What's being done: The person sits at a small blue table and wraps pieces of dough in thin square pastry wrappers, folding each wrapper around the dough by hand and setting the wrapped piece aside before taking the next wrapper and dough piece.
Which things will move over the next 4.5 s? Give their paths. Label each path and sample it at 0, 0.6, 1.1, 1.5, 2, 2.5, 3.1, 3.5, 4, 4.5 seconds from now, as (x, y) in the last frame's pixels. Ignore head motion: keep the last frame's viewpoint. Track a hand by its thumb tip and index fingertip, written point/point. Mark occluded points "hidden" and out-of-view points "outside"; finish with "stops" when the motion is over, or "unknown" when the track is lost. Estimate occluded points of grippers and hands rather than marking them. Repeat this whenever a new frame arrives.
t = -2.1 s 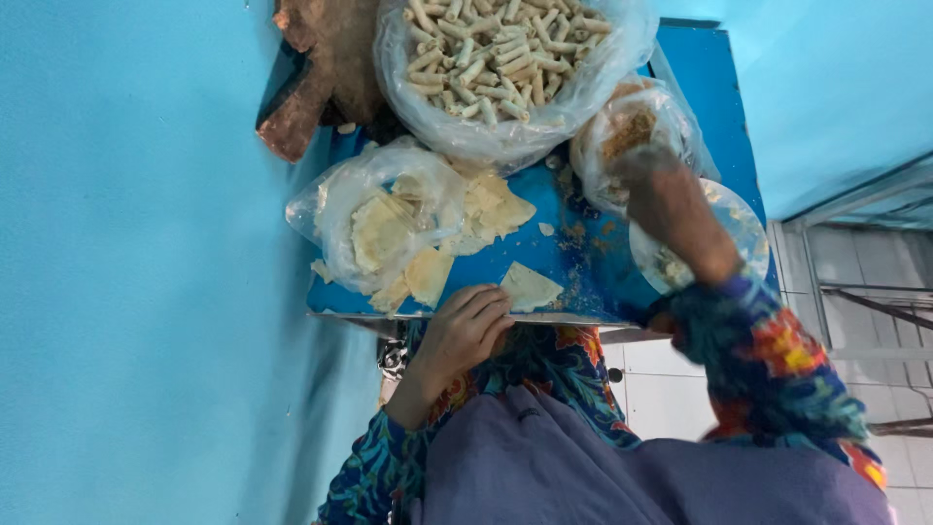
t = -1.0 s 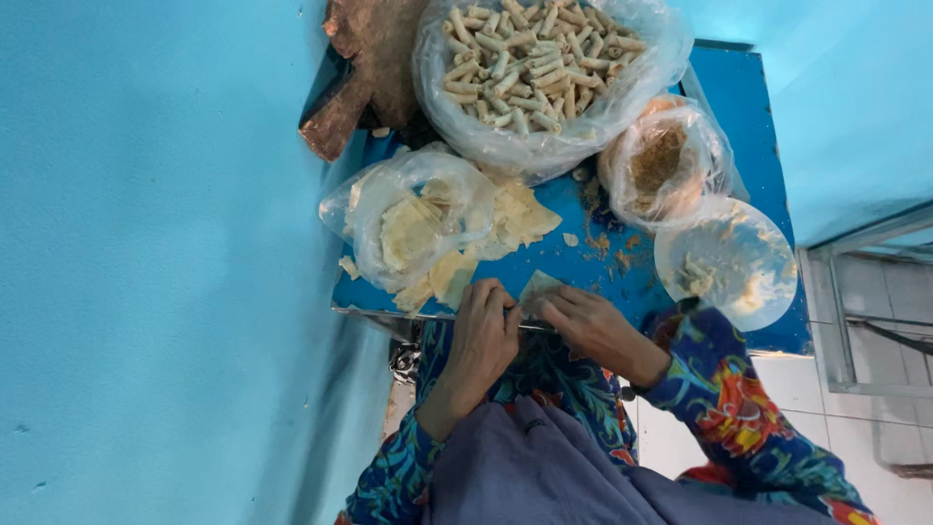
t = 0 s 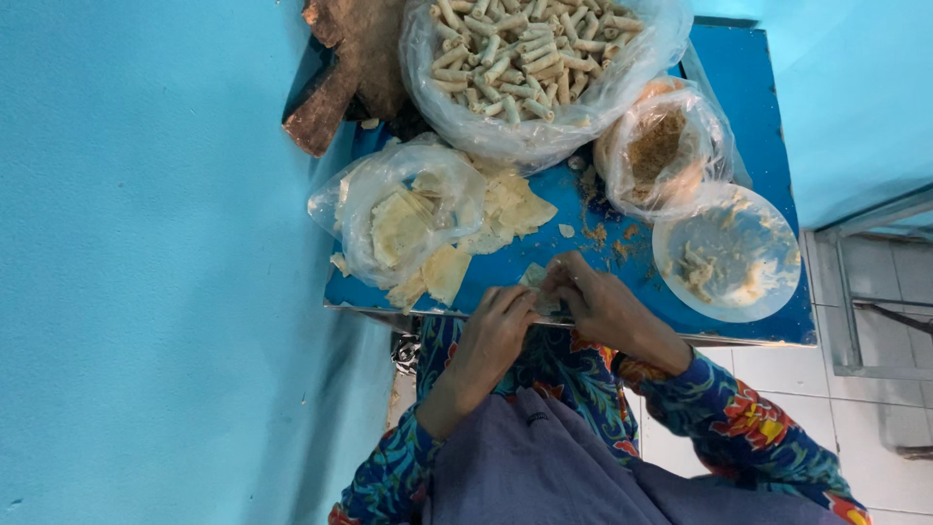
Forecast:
thin square pastry wrapper: (536, 287) (533, 280) (536, 279) (533, 278) (533, 278) (531, 281) (585, 88) hidden hidden hidden
thin square pastry wrapper: (446, 271) (446, 271) (446, 271) (446, 271) (446, 271) (446, 271) (447, 264) (471, 267) (517, 254) (530, 259)
left hand: (537, 319)/(534, 299) (524, 292)/(530, 285) (525, 307)/(532, 291) (529, 283)/(520, 281) (515, 305)/(524, 284) (534, 296)/(517, 256) (449, 293)/(443, 287) (465, 278)/(460, 272) (506, 276)/(509, 252) (529, 287)/(521, 255)
right hand: (562, 290)/(555, 271) (540, 295)/(537, 266) (551, 299)/(542, 271) (542, 283)/(533, 242) (544, 297)/(538, 255) (554, 295)/(536, 252) (603, 135)/(597, 80) (492, 270)/(484, 217) (530, 302)/(546, 241) (540, 277)/(559, 235)

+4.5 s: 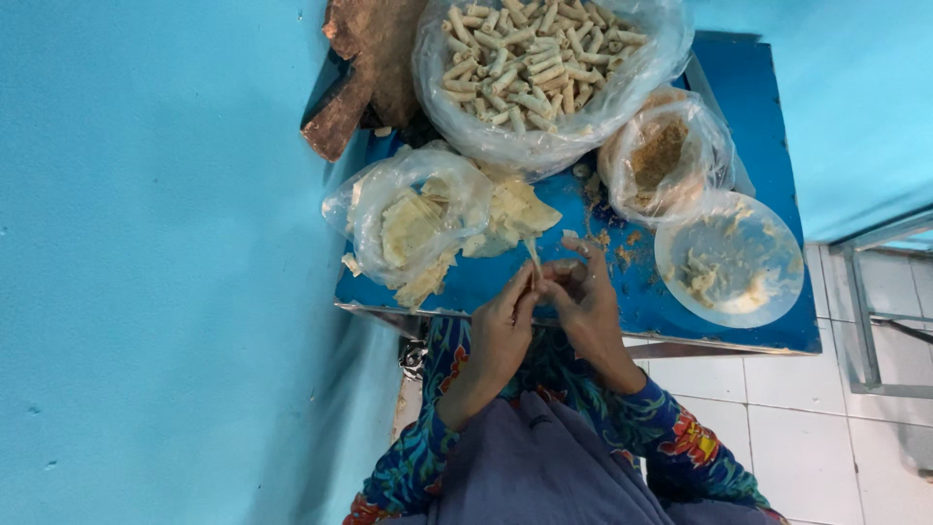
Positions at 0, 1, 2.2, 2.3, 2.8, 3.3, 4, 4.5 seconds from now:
thin square pastry wrapper: (535, 264) (538, 295) (545, 306) stops
left hand: (535, 292)/(528, 261) (528, 326)/(522, 301) (525, 335)/(524, 323) (524, 336)/(524, 323) (528, 333)/(529, 320) stops
right hand: (545, 282)/(565, 241) (567, 318)/(552, 280) (717, 348)/(708, 305) (721, 350)/(707, 314) (674, 330)/(658, 305) (580, 306)/(575, 286) (576, 316)/(541, 285) (577, 315)/(559, 282)

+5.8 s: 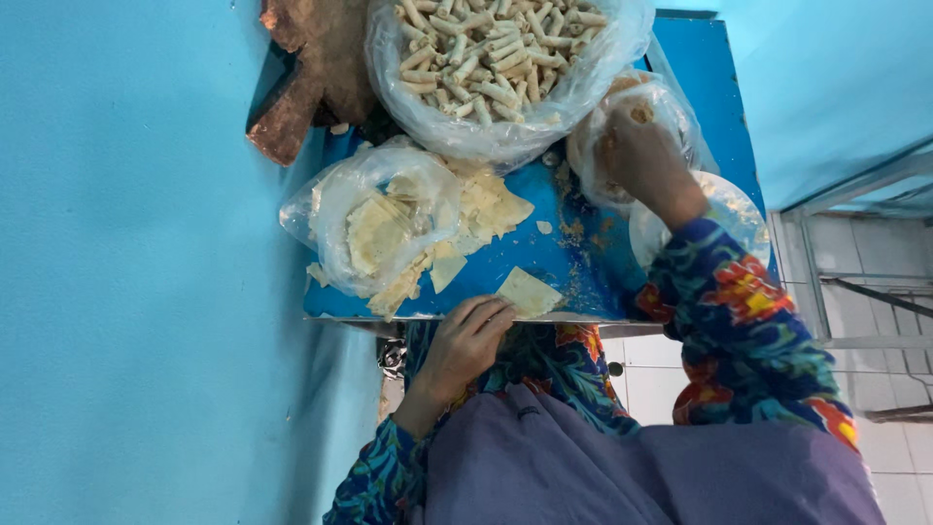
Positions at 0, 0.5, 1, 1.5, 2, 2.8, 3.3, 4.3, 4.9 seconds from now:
left hand: (504, 323)/(512, 311) (498, 310)/(496, 294) (500, 307)/(489, 300) (502, 305)/(495, 302) (501, 308)/(509, 291) (515, 313)/(520, 294) (514, 314)/(522, 296) (513, 298)/(517, 295) (505, 304)/(512, 291)
right hand: (596, 134)/(610, 111) (589, 133)/(610, 91) (519, 307)/(515, 288) (555, 290)/(557, 264) (554, 292)/(552, 259) (558, 290)/(541, 252) (543, 314)/(536, 276) (533, 303)/(518, 250) (544, 300)/(529, 263)

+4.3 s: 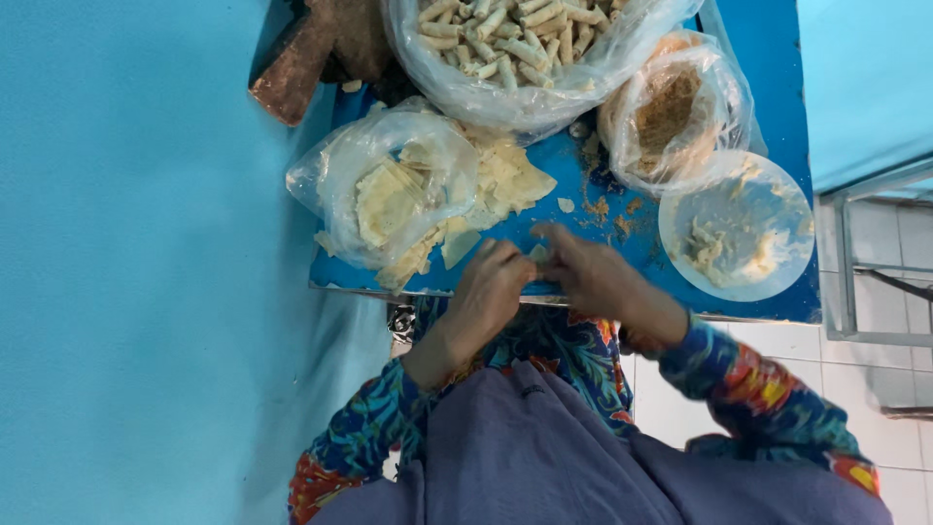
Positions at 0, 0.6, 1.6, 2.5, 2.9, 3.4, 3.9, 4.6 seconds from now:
stack of pale yellow pastry wrappers: (386, 203) (386, 203) (386, 203) (386, 203) (402, 200) (400, 174) (404, 175) (493, 240)
left hand: (527, 275)/(531, 272) (518, 280)/(526, 268) (528, 279)/(515, 231) (458, 271)/(456, 252) (386, 203)/(385, 164) (417, 183)/(384, 128) (424, 173)/(392, 131) (471, 241)/(479, 212)
right hand: (548, 282)/(536, 226) (559, 279)/(547, 240) (556, 277)/(540, 207) (395, 217)/(371, 166) (441, 166)/(394, 124) (483, 164)/(451, 119) (492, 166)/(465, 116) (508, 275)/(525, 212)

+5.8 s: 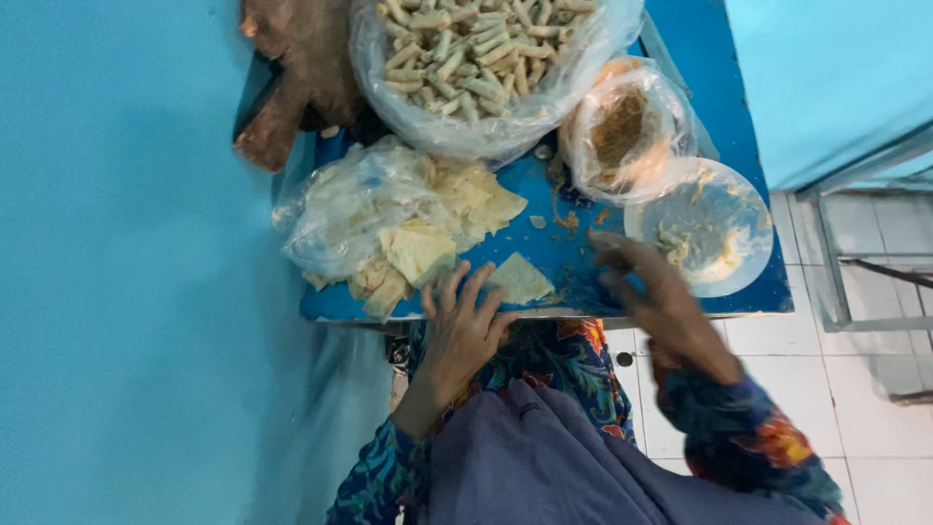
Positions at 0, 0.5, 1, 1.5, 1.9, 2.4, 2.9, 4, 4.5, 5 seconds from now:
left hand: (516, 314)/(501, 294) (505, 329)/(495, 307) (503, 327)/(503, 305) (517, 324)/(514, 304) (518, 323)/(516, 303) (519, 325)/(517, 303) (519, 324)/(517, 303) (516, 320)/(510, 299) (506, 296)/(494, 292) (509, 295)/(502, 294)
right hand: (608, 283)/(599, 241) (727, 319)/(716, 257) (735, 307)/(721, 277) (542, 300)/(506, 266) (553, 268)/(542, 262) (548, 287)/(529, 267) (539, 302)/(514, 266) (593, 160)/(593, 101) (533, 260)/(540, 246) (562, 289)/(562, 263)

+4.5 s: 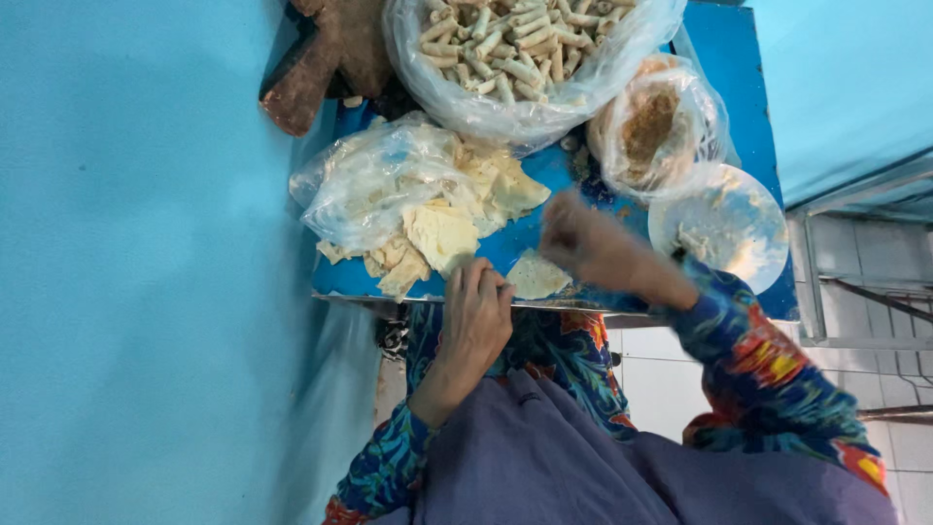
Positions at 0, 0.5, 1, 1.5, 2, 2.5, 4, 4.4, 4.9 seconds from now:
left hand: (512, 288)/(500, 282) (515, 287)/(508, 285) (527, 303)/(527, 282) (519, 302)/(526, 281) (520, 300)/(528, 282) (517, 299)/(528, 282) (520, 270)/(512, 269) (508, 287)/(514, 273) (510, 301)/(511, 272)
right hand: (544, 253)/(552, 239) (568, 284)/(571, 259) (567, 274)/(564, 242) (571, 275)/(561, 242) (574, 280)/(563, 236) (569, 273)/(562, 234) (536, 278)/(532, 230) (548, 288)/(533, 248) (550, 299)/(537, 265)

